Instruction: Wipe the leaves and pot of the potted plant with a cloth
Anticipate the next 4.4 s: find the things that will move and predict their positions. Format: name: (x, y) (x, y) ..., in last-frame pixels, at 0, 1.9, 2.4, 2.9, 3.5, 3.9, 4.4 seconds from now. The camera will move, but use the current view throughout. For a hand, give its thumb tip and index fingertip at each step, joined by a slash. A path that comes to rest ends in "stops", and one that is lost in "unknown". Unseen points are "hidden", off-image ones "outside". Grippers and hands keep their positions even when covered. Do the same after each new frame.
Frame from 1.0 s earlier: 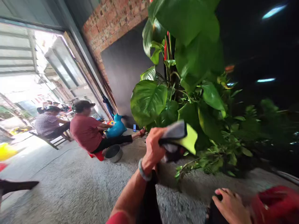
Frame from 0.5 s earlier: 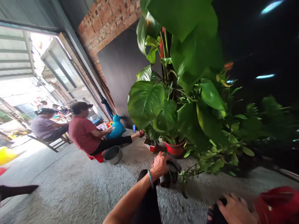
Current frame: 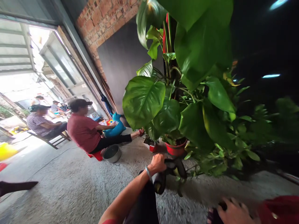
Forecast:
grey and lime green cloth: (170, 169) (178, 213) (182, 211) (186, 208) (169, 184) (176, 133) (173, 123)
left hand: (163, 162)/(167, 158) (176, 203)/(174, 195) unknown
right hand: (220, 203)/(216, 202) (218, 199)/(214, 200) (220, 205)/(215, 200) (219, 209)/(216, 202) (170, 204)/(174, 179) (176, 140)/(180, 130) (176, 133)/(178, 122)

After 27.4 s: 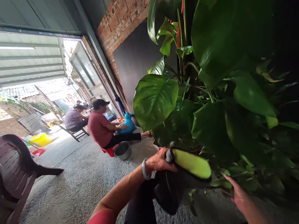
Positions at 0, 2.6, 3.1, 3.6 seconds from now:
grey and lime green cloth: (181, 172) (174, 171) (175, 182) (176, 194)
left hand: (178, 171)/(176, 160) (176, 153)/(171, 153) unknown

